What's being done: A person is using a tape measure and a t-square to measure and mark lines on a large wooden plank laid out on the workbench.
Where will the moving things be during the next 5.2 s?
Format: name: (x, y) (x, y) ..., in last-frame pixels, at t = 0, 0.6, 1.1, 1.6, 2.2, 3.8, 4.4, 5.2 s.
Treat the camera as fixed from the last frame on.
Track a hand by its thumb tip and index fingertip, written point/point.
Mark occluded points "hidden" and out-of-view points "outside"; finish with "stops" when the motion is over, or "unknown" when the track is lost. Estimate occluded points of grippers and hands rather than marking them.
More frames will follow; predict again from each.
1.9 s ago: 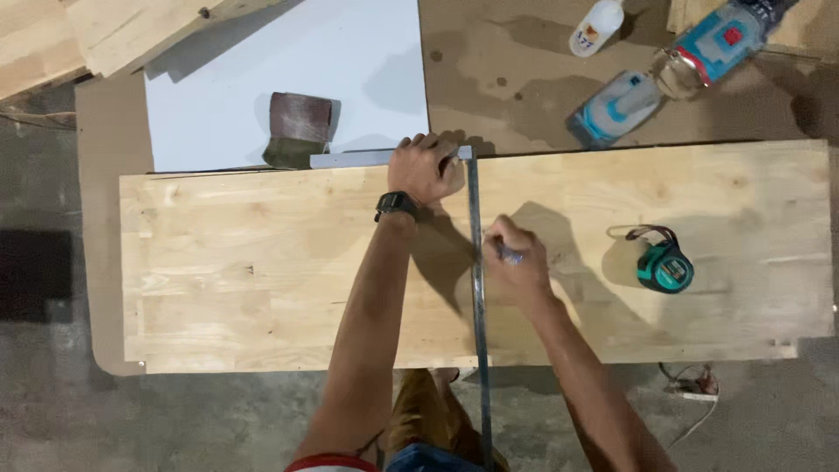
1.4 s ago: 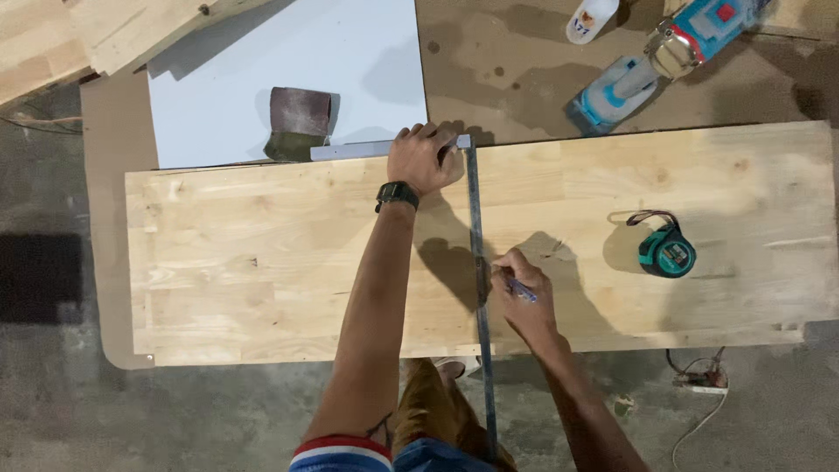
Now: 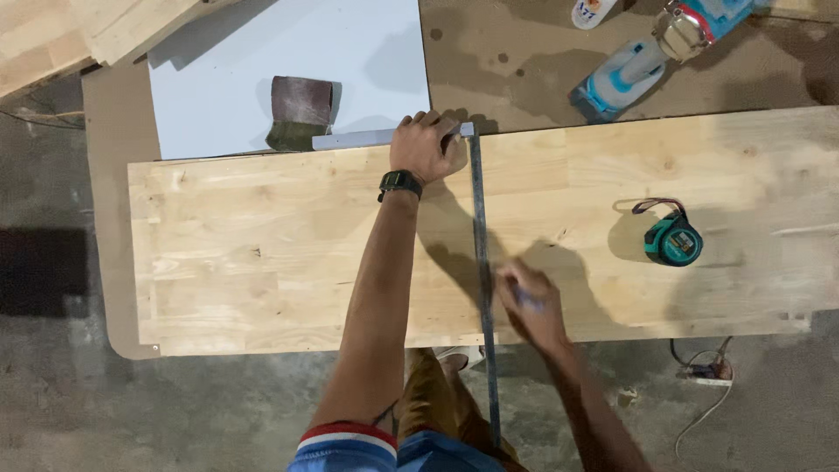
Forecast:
metal L-shaped square: (481, 249) (478, 249) (480, 250) (481, 252) (481, 246) (350, 62) (379, 38) (379, 38)
blue and clear pen: (524, 296) (536, 327) (529, 396) (542, 374) (521, 273) hidden (672, 249) (574, 391)
teal and black tape measure: (673, 241) (673, 241) (673, 241) (673, 241) (673, 241) (673, 241) (664, 236) (526, 405)
left hand: (453, 142)/(456, 126) (451, 143)/(454, 123) (449, 143)/(462, 114) (452, 143)/(458, 125) (454, 142)/(455, 128) (240, 65)/(237, 62) (312, 146)/(307, 128) (484, 357)/(499, 357)
right hand: (499, 273)/(504, 266) (506, 304)/(504, 315) (504, 370)/(512, 382) (539, 368)/(529, 352) (501, 251)/(496, 249) (575, 374)/(571, 347) (618, 250)/(673, 230) (544, 414)/(527, 385)

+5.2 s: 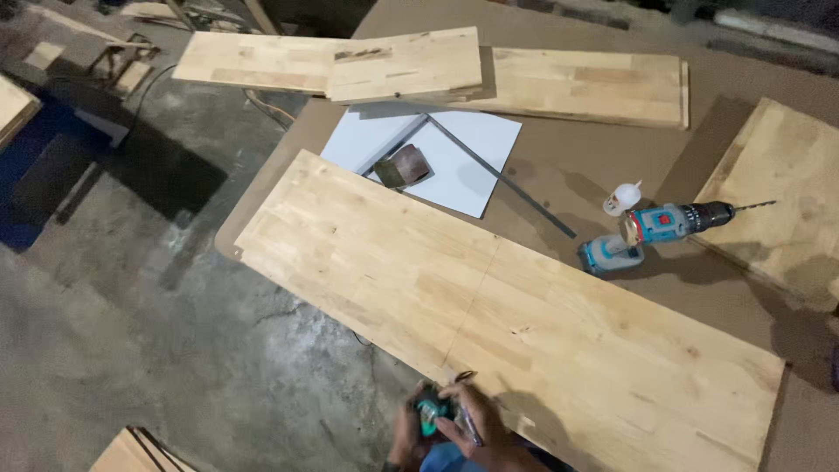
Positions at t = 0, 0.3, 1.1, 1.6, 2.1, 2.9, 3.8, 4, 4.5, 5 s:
blue and clear pen: (467, 420) (465, 443) (518, 450) (519, 432) (541, 262) (517, 245) stops
teal and black tape measure: (431, 414) (432, 471) outside (487, 463) outside (460, 405) (453, 396) stops
left hand: (425, 381)/(435, 387) (413, 412)/(430, 446) (461, 451)/(478, 451) (491, 455)/(477, 436) outside/(488, 470) (458, 365)/(403, 359) (449, 363)/(444, 379) stops
right hand: (438, 420)/(440, 397) (434, 450)/(440, 433) (490, 449)/(498, 445) (488, 445)/(499, 426) (521, 255)/(523, 256) (505, 239)/(509, 237) stops

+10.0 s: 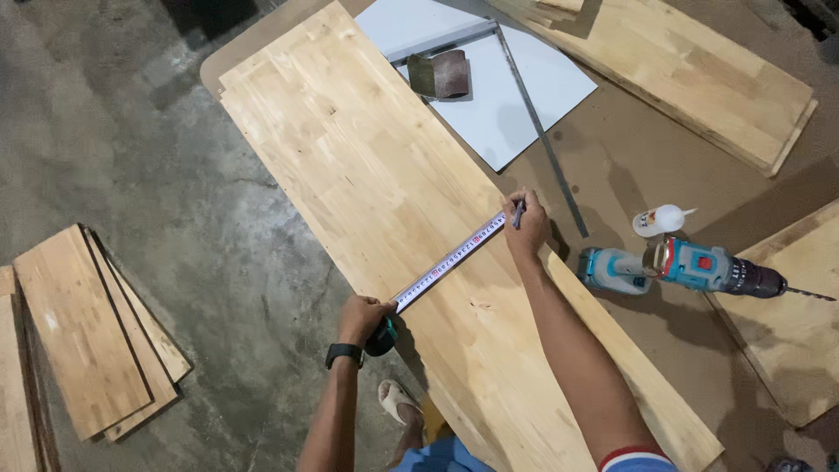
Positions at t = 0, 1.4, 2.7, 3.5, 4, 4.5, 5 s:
blue and clear pen: (518, 214) (547, 188) (521, 196) (515, 198) (517, 196) (519, 197) (536, 219)
right hand: (506, 200)/(512, 200) (527, 182)/(526, 181) (492, 217)/(495, 221) (488, 216)/(491, 221) (486, 217)/(493, 223) (490, 219)/(492, 220) (517, 204)/(521, 208)

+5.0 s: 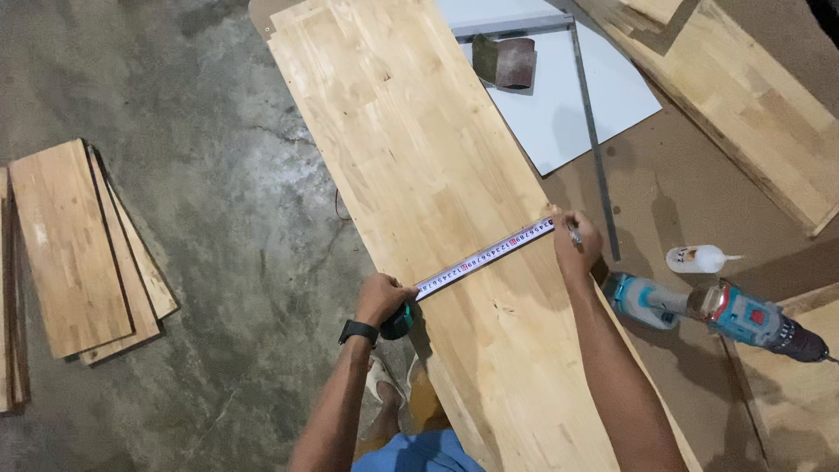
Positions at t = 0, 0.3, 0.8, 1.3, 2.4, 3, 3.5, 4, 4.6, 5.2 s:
blue and clear pen: (574, 233) (571, 229) (573, 229) (570, 229) (525, 256) (500, 231) (488, 245) (477, 246) (464, 254) (463, 253)
right hand: (558, 213)/(561, 219) (556, 206)/(560, 219) (556, 206)/(559, 213) (557, 204)/(560, 214) (486, 239)/(488, 226) (462, 251)/(467, 253) (453, 257)/(450, 250) (449, 259)/(452, 261) (441, 267)/(448, 269) (440, 264)/(448, 266)

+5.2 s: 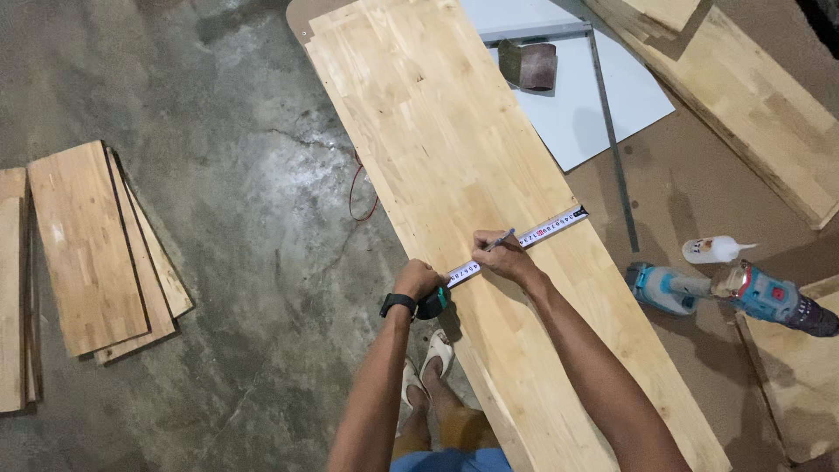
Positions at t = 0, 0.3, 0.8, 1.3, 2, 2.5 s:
blue and clear pen: (498, 241) (500, 242) (568, 280) (603, 432) stops
teal and black tape measure: (433, 302) (434, 301) (436, 307) (512, 385) (511, 383) (530, 358)
left hand: (446, 281)/(439, 284) (445, 279)/(439, 283) (450, 276)/(434, 287) (535, 355)/(531, 367) (508, 347)/(505, 361) (524, 326)/(518, 334)
right hand: (472, 254)/(479, 256) (473, 256)/(481, 257) (536, 249)/(538, 242) (614, 419)/(637, 391) (649, 380)/(712, 384) (692, 314)/(757, 331)

